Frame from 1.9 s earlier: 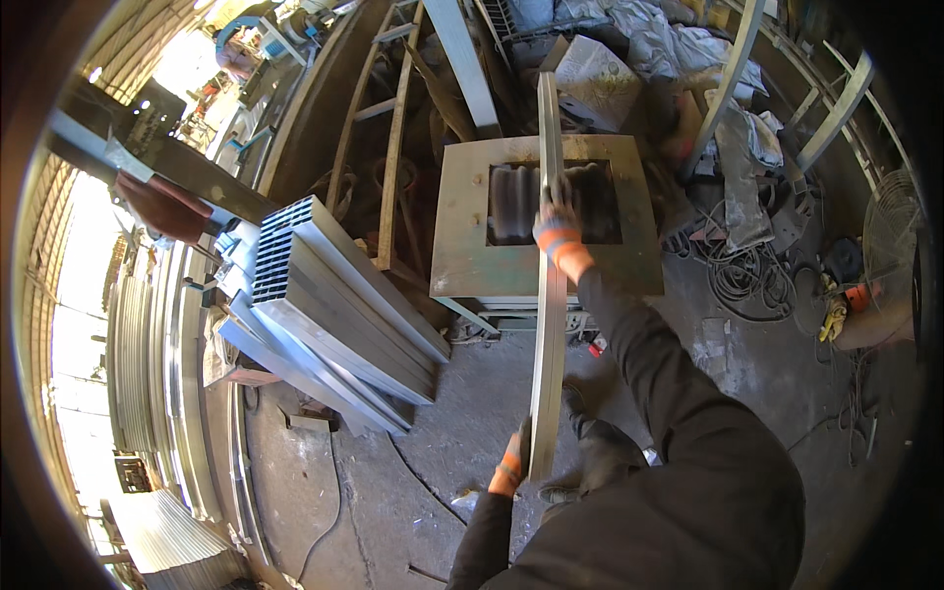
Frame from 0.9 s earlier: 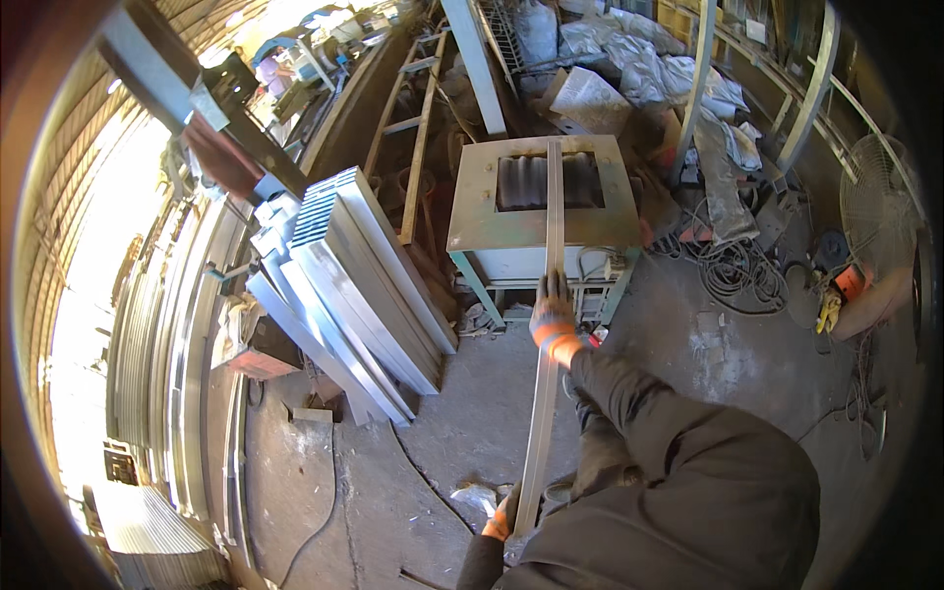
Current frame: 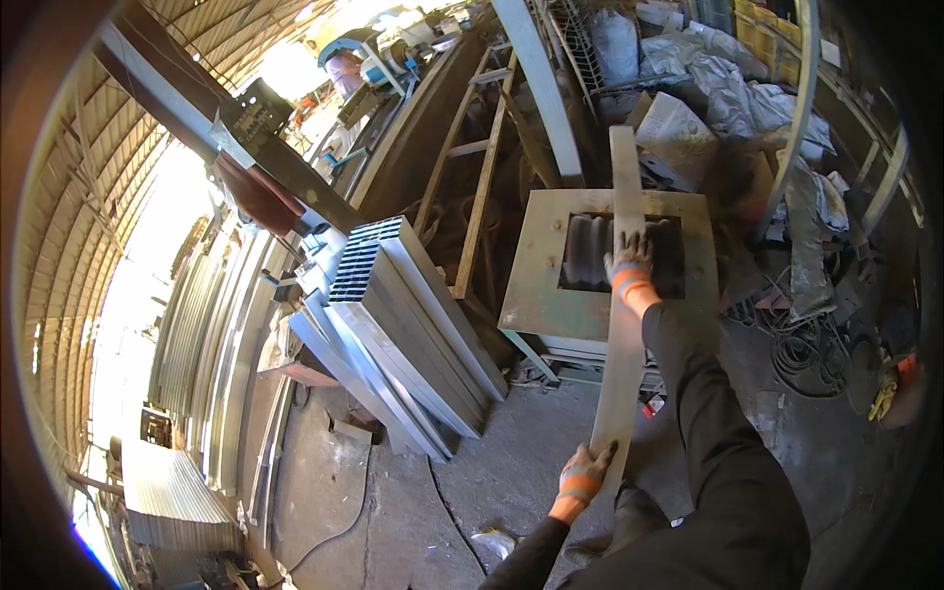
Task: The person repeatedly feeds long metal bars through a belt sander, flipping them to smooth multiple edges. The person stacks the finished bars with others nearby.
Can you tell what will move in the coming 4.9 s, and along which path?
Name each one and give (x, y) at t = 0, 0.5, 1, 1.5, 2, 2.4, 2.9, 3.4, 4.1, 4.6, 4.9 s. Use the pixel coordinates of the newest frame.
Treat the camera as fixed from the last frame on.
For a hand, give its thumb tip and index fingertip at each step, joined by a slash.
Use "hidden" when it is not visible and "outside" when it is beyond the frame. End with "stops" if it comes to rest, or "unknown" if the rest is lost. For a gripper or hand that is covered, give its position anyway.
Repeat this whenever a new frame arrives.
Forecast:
pair of long rectangular metal bars: (628, 302) (636, 302) (610, 445) (607, 464) (625, 297) (635, 284) (608, 412) (579, 481) (628, 300) (627, 365) (606, 448)
left hand: (615, 452)/(593, 450) (607, 448)/(595, 451) outside/(553, 582) outside (614, 463)/(587, 430) (619, 442)/(604, 404) (568, 574)/(556, 549) outside (618, 410)/(601, 414) (592, 509)/(579, 509) outside/(545, 585)
right hand: (608, 255)/(625, 232) (618, 262)/(626, 245) (585, 437)/(601, 410) (586, 464)/(596, 437) (619, 259)/(624, 230) (627, 243)/(630, 219) (602, 377)/(606, 350) (576, 465)/(574, 444) (611, 239)/(624, 218) (609, 327)/(621, 303) (583, 444)/(601, 417)

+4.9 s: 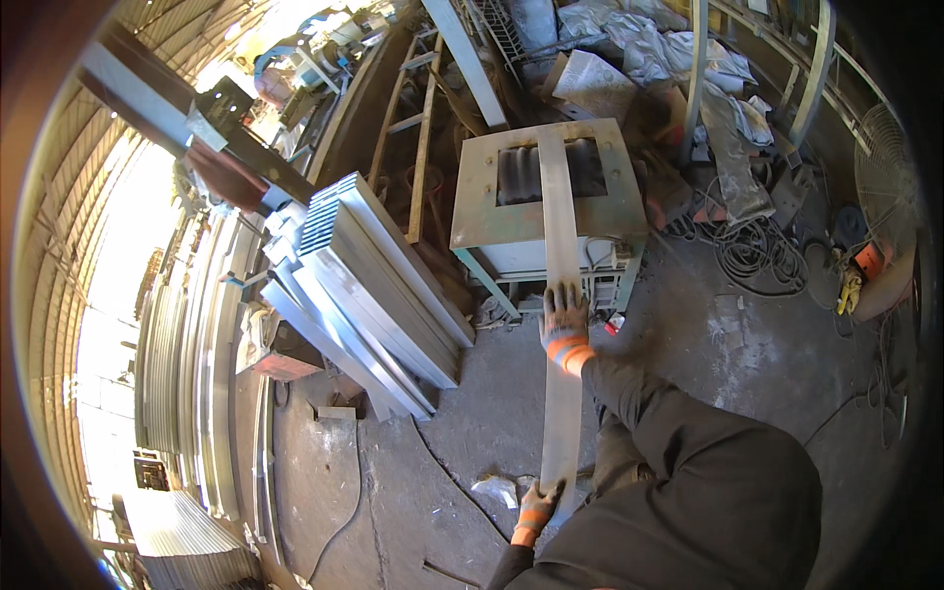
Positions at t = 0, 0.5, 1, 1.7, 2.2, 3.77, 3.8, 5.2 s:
pair of long rectangular metal bars: (563, 317) (562, 332) (548, 303) (557, 325) (557, 325) (519, 416) (521, 417) (558, 303)
left hand: (563, 482)/(549, 483) (552, 508)/(527, 510) (561, 485)/(534, 483) (561, 511)/(530, 499) (553, 470)/(536, 474) (490, 538)/(508, 538) (493, 536)/(517, 539) (546, 440)/(538, 450)
right hand: (542, 317)/(551, 289) (544, 315)/(571, 278) (536, 275)/(548, 235) (548, 289)/(565, 248) (558, 261)/(575, 250) (537, 382)/(521, 388) (538, 379)/(519, 388) (544, 278)/(551, 249)

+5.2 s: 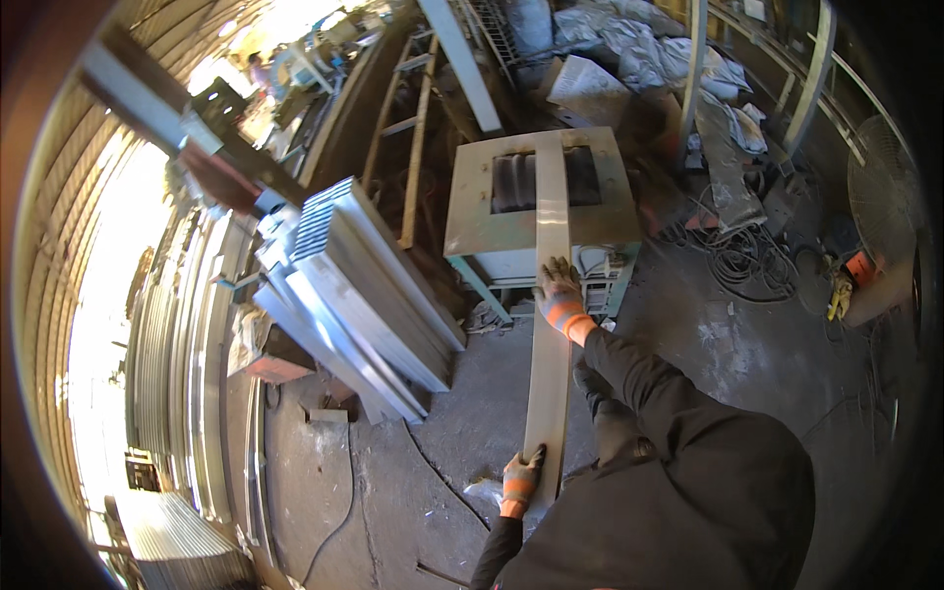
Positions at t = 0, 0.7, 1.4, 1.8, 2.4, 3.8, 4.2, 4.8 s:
pair of long rectangular metal bars: (553, 313) (556, 198) (543, 395) (545, 377) (551, 228) (518, 400) (427, 546) (304, 394)
left hand: (541, 447)/(533, 456) (559, 313)/(554, 329) (538, 521)/(530, 525) (524, 542)/(500, 541) (552, 373)/(548, 381) (509, 535)/(500, 526) outside (206, 435)/(173, 425)
right hand: (539, 287)/(546, 260) (537, 188)/(544, 172) (525, 391)/(537, 357) (530, 370)/(547, 347) (531, 223)/(538, 202) (494, 400)/(499, 362) (450, 532)/(392, 517) (397, 378)/(382, 364)

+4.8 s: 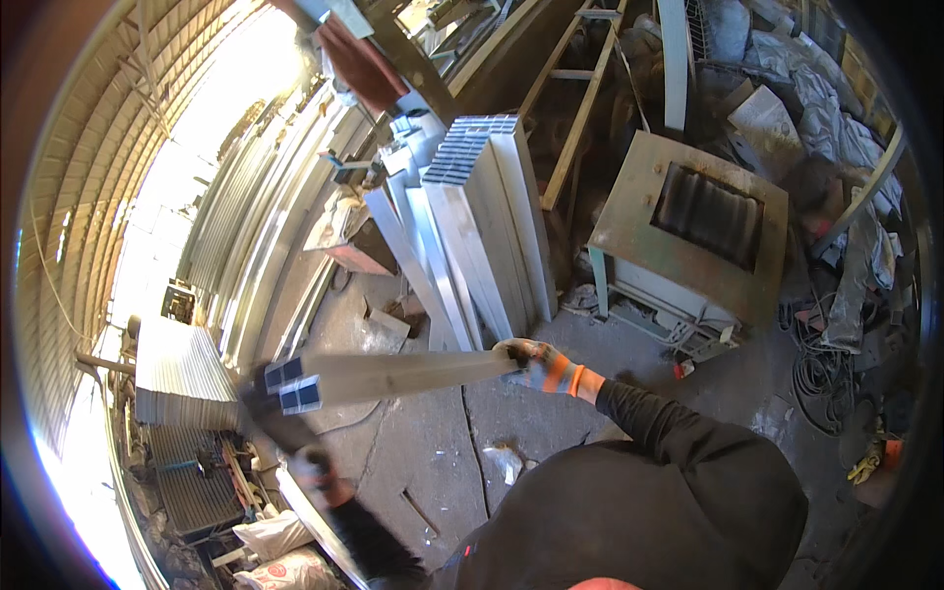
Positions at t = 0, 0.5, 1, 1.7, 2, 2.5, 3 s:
pair of long rectangular metal bars: (406, 375) (467, 214) (497, 212) (508, 205) (515, 200) (514, 208) (514, 208)
single rectangular metal bar: (401, 258) (401, 258) (401, 258) (401, 258) (401, 258) (401, 258) (423, 263)
left hand: (287, 432)/(240, 385) (498, 271)/(490, 257) (456, 274)/(455, 275) (467, 384)/(472, 390) (462, 364)/(462, 370) (413, 270)/(402, 267) (388, 206)/(382, 199)
right hand: (504, 375)/(493, 352) (518, 296)/(516, 250) (518, 244)/(526, 232) (515, 230)/(526, 222) (521, 228)/(538, 230) (536, 265)/(541, 255) (576, 339)/(590, 337)

